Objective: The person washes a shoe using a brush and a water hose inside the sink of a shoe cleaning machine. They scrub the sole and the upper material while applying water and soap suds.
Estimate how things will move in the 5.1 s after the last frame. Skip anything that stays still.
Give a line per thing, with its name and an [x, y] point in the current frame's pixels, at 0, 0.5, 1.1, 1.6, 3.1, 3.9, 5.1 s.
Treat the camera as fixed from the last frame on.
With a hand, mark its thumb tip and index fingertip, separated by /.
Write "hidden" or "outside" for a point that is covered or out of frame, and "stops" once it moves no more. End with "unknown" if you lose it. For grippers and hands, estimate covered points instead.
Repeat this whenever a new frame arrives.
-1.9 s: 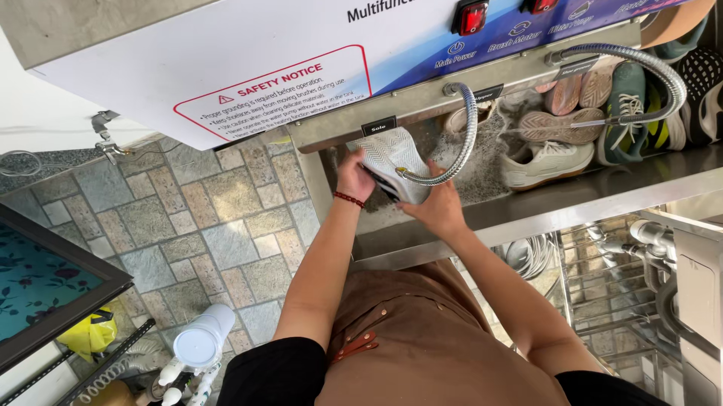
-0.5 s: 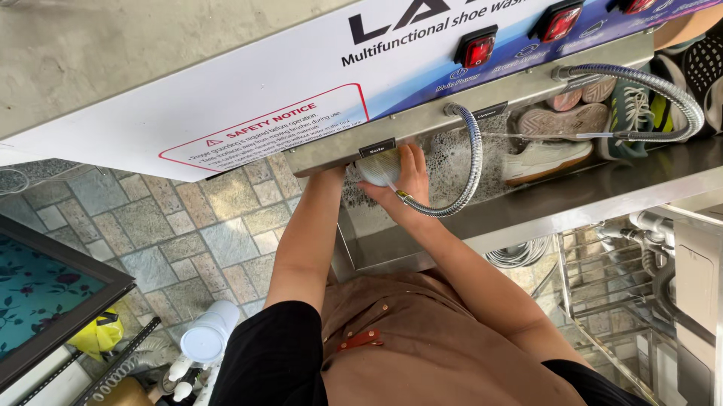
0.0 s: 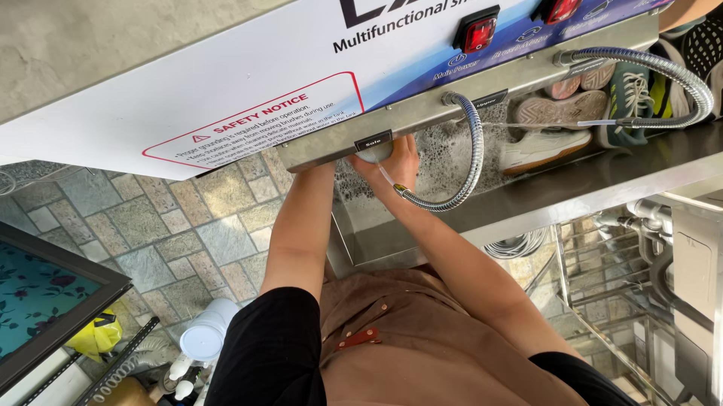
sneaker with pale gray sole: [374, 152] [373, 176] [375, 178] [377, 169] [399, 231] [384, 183] [383, 173]
left hand: [301, 109]/[318, 96] [318, 127]/[339, 116] [329, 128]/[344, 121] [326, 115]/[341, 106] [338, 195]/[348, 178] [333, 151]/[344, 143] [339, 108]/[353, 102]
right hand: [349, 158]/[385, 125] [360, 216]/[402, 170] [363, 222]/[407, 179] [359, 201]/[404, 159] [429, 267]/[450, 214] [386, 234]/[388, 232] [361, 200]/[395, 164]

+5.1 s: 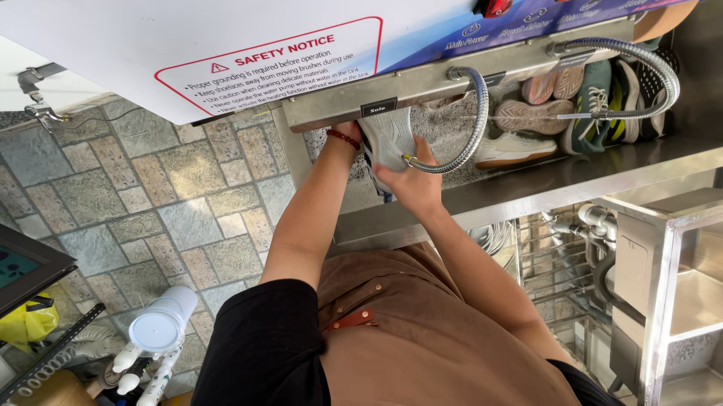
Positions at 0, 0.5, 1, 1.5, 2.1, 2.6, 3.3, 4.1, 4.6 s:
sneaker with pale gray sole: [387, 149] [386, 148] [382, 132] [377, 149] [372, 141] [375, 144] [400, 175] [400, 158] [375, 153]
left hand: [343, 86]/[356, 82] [338, 85]/[352, 79] [320, 71]/[334, 62] [320, 102]/[334, 89] [320, 81]/[334, 73] [325, 88]/[338, 82] [349, 126]/[372, 119] [390, 198]/[373, 161] [326, 134]/[335, 123]
right hand: [376, 164]/[409, 133] [373, 161]/[412, 123] [368, 123]/[401, 100] [364, 174]/[403, 129] [354, 154]/[393, 119] [359, 165]/[400, 132] [412, 229]/[445, 181] [428, 154]/[424, 138] [378, 212]/[404, 154]

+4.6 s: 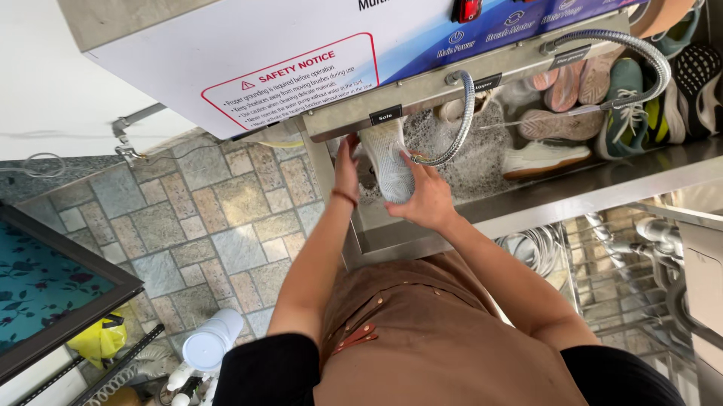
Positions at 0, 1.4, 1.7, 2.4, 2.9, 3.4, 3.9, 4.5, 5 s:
sneaker with pale gray sole: [387, 158] [391, 148] [381, 140] [380, 130] [379, 126] hidden hidden [378, 137] [385, 143]
left hand: [345, 146]/[354, 137] [348, 104]/[362, 98] unknown
right hand: [388, 208]/[409, 152] [375, 168]/[406, 122] [372, 178]/[401, 140] [362, 142]/[394, 110] [359, 132]/[394, 109] [363, 113]/[392, 97] [361, 109]/[390, 93] [362, 160]/[407, 114] [371, 181]/[417, 134]

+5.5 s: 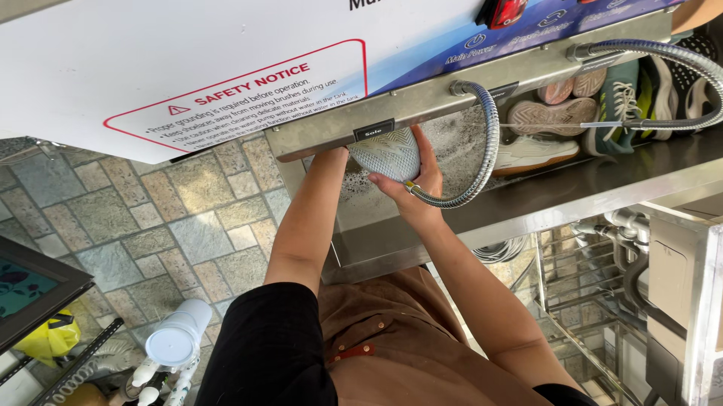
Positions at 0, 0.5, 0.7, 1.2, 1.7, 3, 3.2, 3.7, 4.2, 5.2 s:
sneaker with pale gray sole: [384, 155] [387, 178] [384, 191] [384, 185] [372, 171] [417, 224] [418, 218] [395, 166] [390, 165] [379, 164]
right hand: [372, 180]/[415, 127] [376, 218]/[424, 161] [372, 244]/[421, 182] [369, 239]/[418, 189] [357, 211]/[406, 158] [415, 288]/[455, 229] [409, 283]/[455, 219] [396, 215]/[437, 162] [386, 204]/[431, 149] [372, 188]/[412, 137]

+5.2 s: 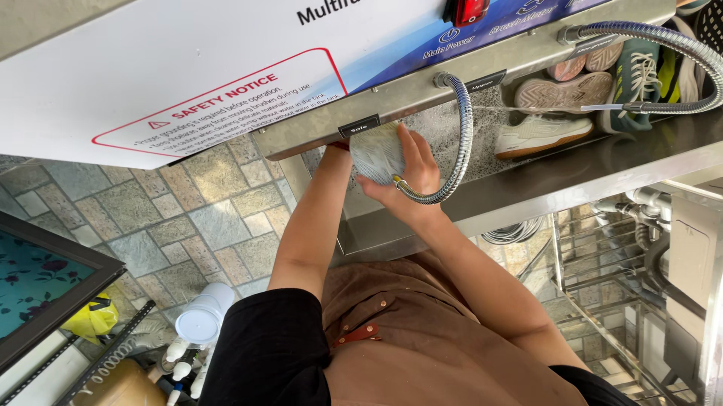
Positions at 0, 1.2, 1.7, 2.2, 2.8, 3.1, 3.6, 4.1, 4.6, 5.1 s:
sneaker with pale gray sole: [376, 152] [435, 213] [449, 221] [460, 225] [476, 214] [475, 214] [493, 200] [473, 228] [459, 246] [500, 237]
flexible metal hose with brass nozzle: [465, 144] [465, 144] [456, 158] [447, 160] [480, 182] [470, 195] [483, 205] [453, 211] [455, 218] [539, 263]
left hand: [330, 92]/[347, 85] [406, 190]/[402, 156] [434, 215]/[419, 192] [460, 184]/[460, 174] [485, 209]/[484, 203] [482, 202]/[481, 200] [479, 215]/[474, 214] [434, 220]/[429, 220] [432, 217]/[427, 215] [496, 246]/[496, 242]
right hand: [362, 180]/[401, 126] [463, 259]/[476, 211] [470, 263]/[483, 203] [477, 261]/[495, 207] [484, 257]/[516, 209] [490, 252]/[515, 201] [507, 240]/[537, 184] [486, 268]/[511, 218] [464, 290]/[497, 244] [501, 284]/[541, 240]

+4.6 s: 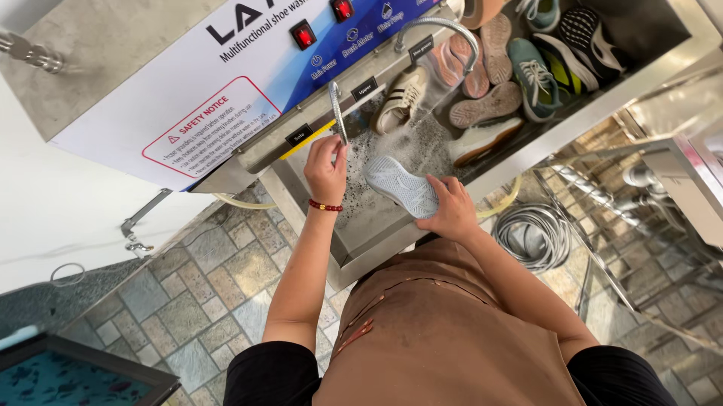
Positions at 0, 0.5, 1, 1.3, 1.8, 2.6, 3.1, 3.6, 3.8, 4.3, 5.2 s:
sneaker with pale gray sole: [401, 186] [426, 166] [428, 150] [429, 149] [420, 142] [435, 135] [440, 138] [441, 137] [443, 135] [434, 123] [433, 108]
flexible metal hose with brass nozzle: [338, 114] [358, 92] [364, 86] [342, 102] [341, 105] [330, 115] stops
flexible metal hose with silver nozzle: [461, 29] [461, 29] [461, 29] [461, 29] [461, 29] [461, 29] [441, 36] [445, 38] [440, 43] [431, 54] [431, 54]
left hand: [346, 142]/[339, 138] [371, 125]/[369, 122] [373, 115]/[372, 120] [349, 129]/[354, 134] [360, 145]/[351, 143] [402, 114]/[400, 110] [404, 114]/[405, 106] [405, 109]/[407, 99] [407, 105]/[411, 96] [394, 102]/[404, 98] [392, 99]/[398, 91]
right hand: [421, 223]/[430, 175] [445, 206]/[458, 159] [460, 172]/[447, 125] [465, 171]/[445, 126] [451, 169]/[441, 122] [446, 145]/[460, 98] [445, 74]/[439, 70] [473, 79]/[466, 69] [458, 77]/[455, 69] [448, 118]/[449, 97] [430, 111]/[421, 108]

